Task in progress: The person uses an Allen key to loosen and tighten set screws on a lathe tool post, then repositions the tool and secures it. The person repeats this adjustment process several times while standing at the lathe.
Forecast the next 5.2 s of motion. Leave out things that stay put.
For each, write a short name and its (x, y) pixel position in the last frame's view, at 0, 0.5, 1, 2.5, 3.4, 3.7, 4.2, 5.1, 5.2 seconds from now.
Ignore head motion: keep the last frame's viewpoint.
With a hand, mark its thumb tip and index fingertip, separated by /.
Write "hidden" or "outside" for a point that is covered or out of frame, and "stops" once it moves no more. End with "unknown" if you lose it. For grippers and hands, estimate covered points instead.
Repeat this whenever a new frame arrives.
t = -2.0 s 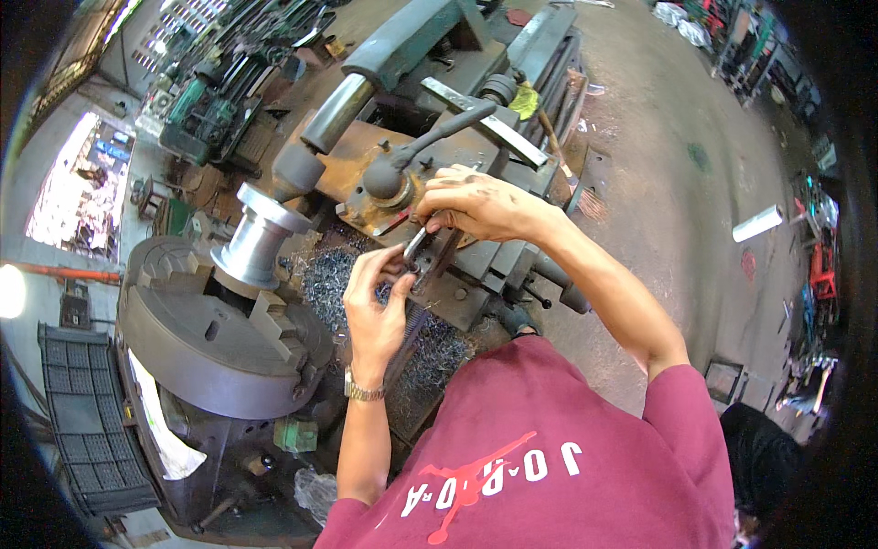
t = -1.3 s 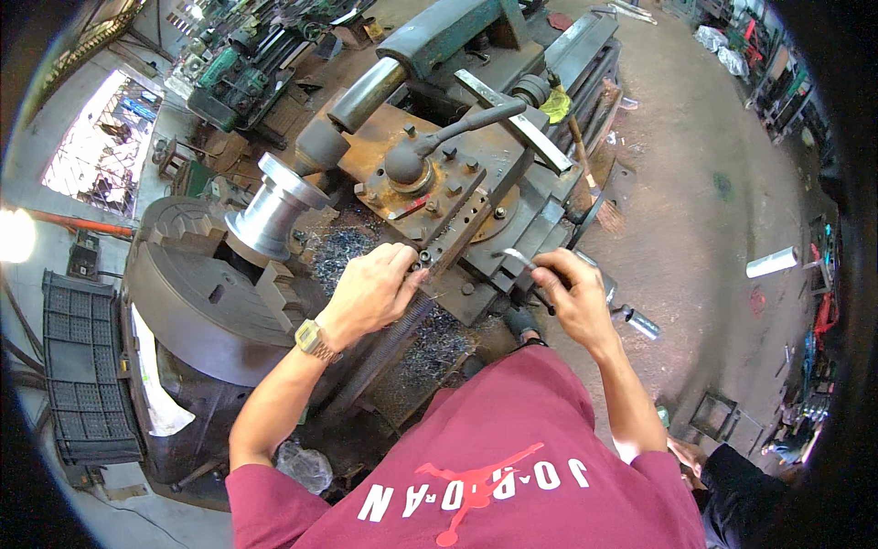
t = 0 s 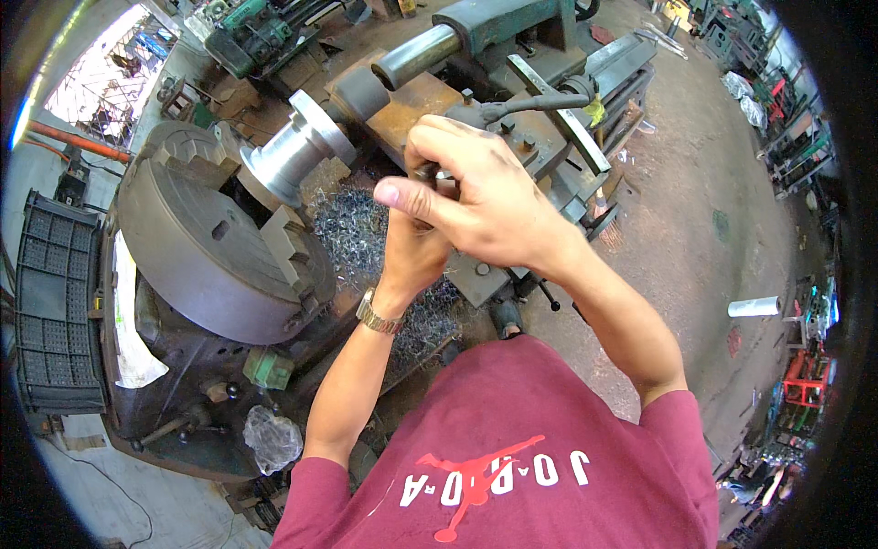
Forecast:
steel L-shaped Allen key: (431, 176) (458, 184) (437, 261) hidden (496, 191) (492, 175) (479, 171) (477, 184) (476, 172)
dark steel tool holder bar with holes: hidden hidden (520, 192) (498, 198) hidden hidden hidden hidden hidden
left hand: (469, 207)/(468, 186) (459, 211)/(458, 210) (432, 216)/(420, 204) (489, 191)/(485, 183) (488, 242)/(487, 240) (482, 227)/(485, 218) (476, 226)/(479, 219) (485, 223)/(486, 220) (483, 218)/(482, 211)
right hand: (386, 195)/(421, 175) (435, 212)/(464, 176) (401, 258)/(445, 251) (416, 153)/(411, 129) (533, 176)/(458, 185) (519, 134)/(462, 187) (520, 135)/(456, 184) (463, 120)/(448, 142) (453, 122)/(454, 142)

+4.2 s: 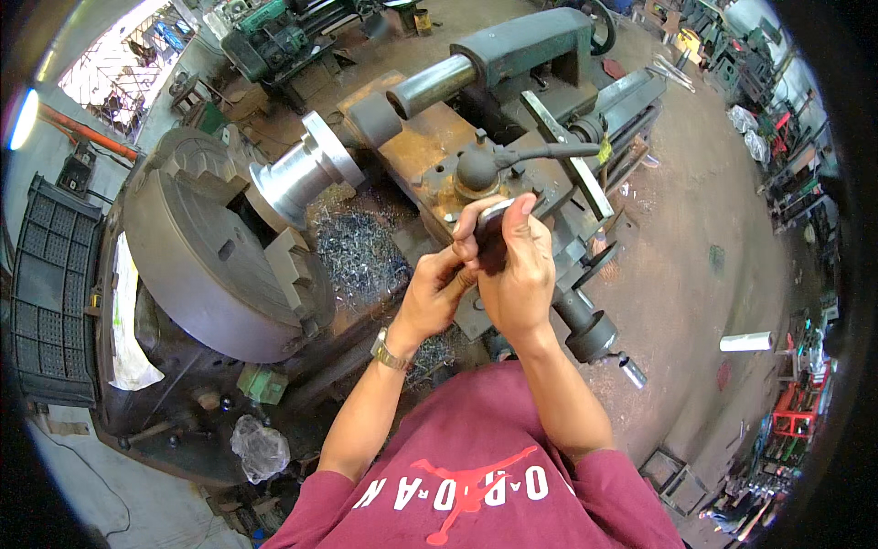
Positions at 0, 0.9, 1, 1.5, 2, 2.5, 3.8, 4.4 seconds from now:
steel L-shaped Allen key: (487, 220) (485, 232) (484, 219) (479, 226) (473, 233) (467, 240) (470, 213) (471, 242)
left hand: (479, 269)/(482, 262) (488, 266)/(488, 263) (487, 262)/(486, 254) (497, 253)/(498, 244) (502, 264)/(489, 255) (475, 258)/(484, 260) (482, 263)/(483, 246) (485, 261)/(493, 266)
right hand: (532, 196)/(465, 236) (478, 175)/(460, 191) (467, 175)/(466, 190) (457, 157)/(466, 193) (424, 154)/(453, 180) (415, 271)/(460, 243) (543, 231)/(466, 179) (510, 128)/(481, 192)

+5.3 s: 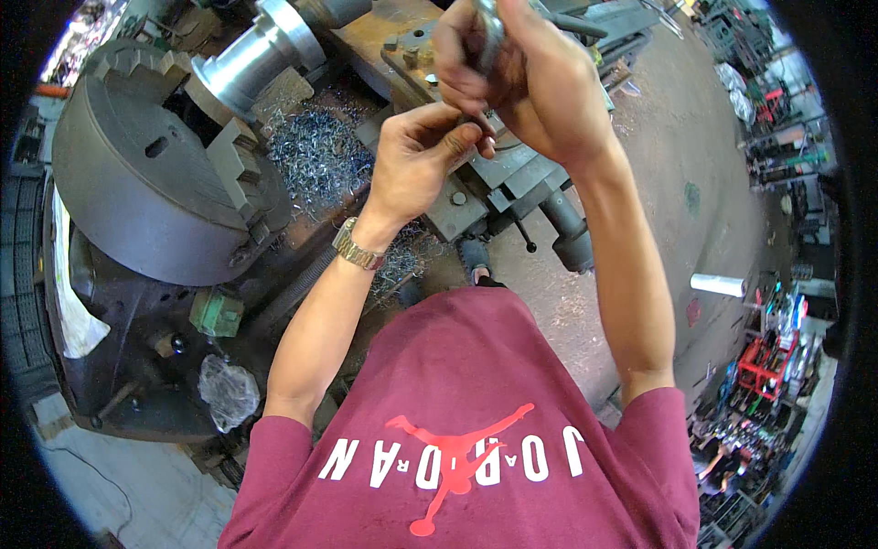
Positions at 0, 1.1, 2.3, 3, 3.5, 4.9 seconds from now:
steel L-shaped Allen key: (488, 48) (407, 113) (412, 116) (516, 139) hidden (474, 66)
dark steel tool holder bar with holes: hidden (465, 146) (467, 140) (491, 134) (489, 123) (480, 138)
left hand: (482, 124)/(489, 127) (361, 117)/(388, 112) (350, 135)/(359, 132) (610, 199)/(601, 180) (433, 168)/(436, 147) (468, 115)/(480, 105)
right hand: outside/(481, 63) (469, 135)/(466, 110) (471, 132)/(467, 112) (535, 164)/(521, 121) (501, 124)/(486, 103) outside/(445, 6)

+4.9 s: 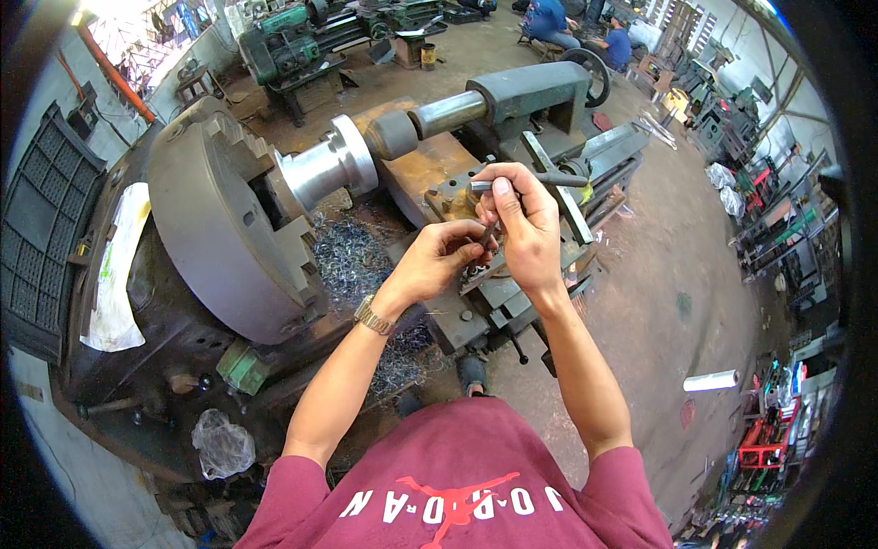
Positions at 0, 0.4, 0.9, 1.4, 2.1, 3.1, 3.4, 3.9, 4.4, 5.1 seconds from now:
steel L-shaped Allen key: (490, 220) (475, 224) hidden hidden (498, 224) (495, 230) (494, 232) (509, 196) (500, 223) (527, 211)
left hand: (482, 251)/(491, 244) (477, 255)/(483, 249) (474, 268)/(479, 266) (471, 268)/(474, 268) (473, 276)/(474, 266) (481, 257)/(471, 247) (483, 257)/(491, 250) (462, 252)/(472, 239) (488, 256)/(492, 237) (492, 257)/(500, 238)
right hand: (495, 179)/(478, 182) (442, 199)/(469, 215) (440, 239)/(479, 247) (492, 275)/(523, 246) (534, 191)/(485, 217) (446, 195)/(463, 219) (510, 208)/(523, 222) (558, 185)/(498, 171) (546, 169)/(498, 180) (520, 228)/(508, 213)

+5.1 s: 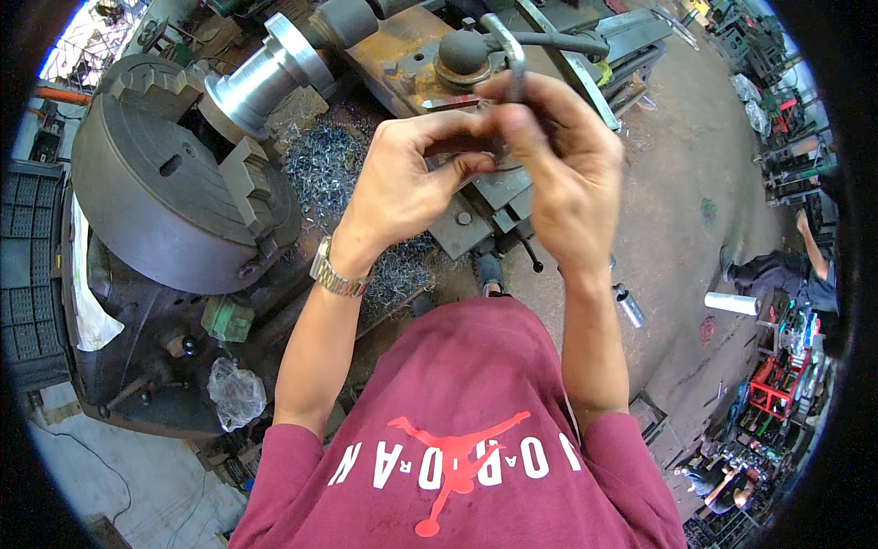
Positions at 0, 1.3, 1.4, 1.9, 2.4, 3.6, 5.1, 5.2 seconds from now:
steel L-shaped Allen key: (516, 75) (502, 195) (503, 193) (507, 192) (516, 146) (506, 92) (448, 163) (452, 164)
left hand: (475, 148)/(485, 121) (452, 145)/(477, 145) (453, 146)/(477, 146) (451, 159)/(470, 151) (461, 181)/(468, 153) (500, 49)/(496, 48) (462, 183)/(458, 155) (461, 184)/(461, 160)
right hand: (506, 102)/(486, 81) (528, 229)/(522, 205) (525, 224)/(524, 203) (554, 188)/(552, 205) (609, 84)/(602, 83) (508, 109)/(486, 82) (400, 157)/(449, 144) (414, 175)/(462, 148)

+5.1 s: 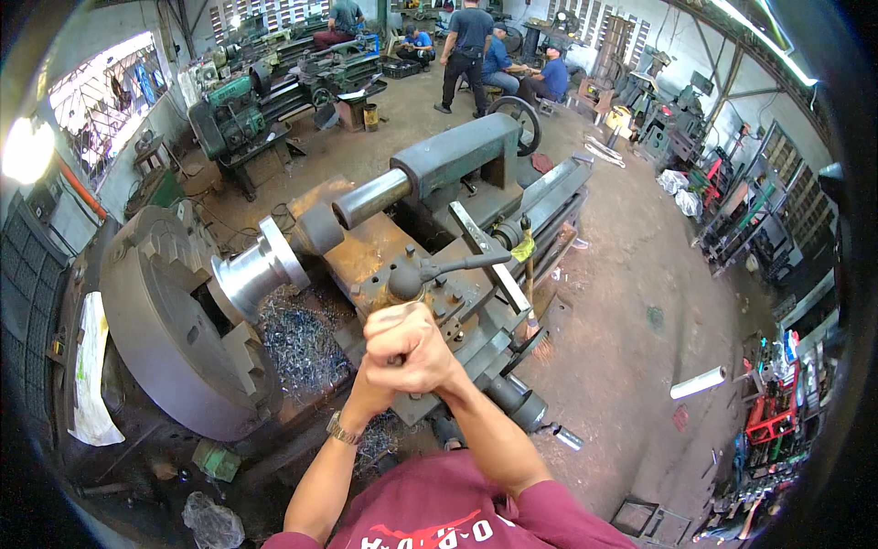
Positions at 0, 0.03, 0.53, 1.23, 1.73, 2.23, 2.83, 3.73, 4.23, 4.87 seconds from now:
steel L-shaped Allen key: (398, 360) (400, 361) hidden hidden (417, 321) (434, 350) (436, 374) (431, 322) (441, 360) (451, 365)
dark steel tool holder bar with holes: hidden hidden hidden hidden (403, 350) (420, 345) (436, 340) (431, 340) (442, 332) (442, 333)
left hand: (410, 367)/(406, 347) (409, 368)/(408, 351) (422, 375)/(420, 360) (425, 348)/(427, 347) (392, 341)/(392, 315) (410, 357)/(427, 337) (401, 341)/(414, 335) (406, 356)/(404, 344) (399, 348)/(406, 345) (396, 351)/(406, 345)
right hand: (368, 366)/(396, 357) (377, 376)/(403, 359) (370, 368)/(408, 375) (458, 374)/(464, 345) (425, 324)/(422, 312) (433, 364)/(426, 343) (444, 404)/(451, 388) (472, 250)/(473, 246) (471, 387)/(472, 370) (487, 345)/(485, 355)

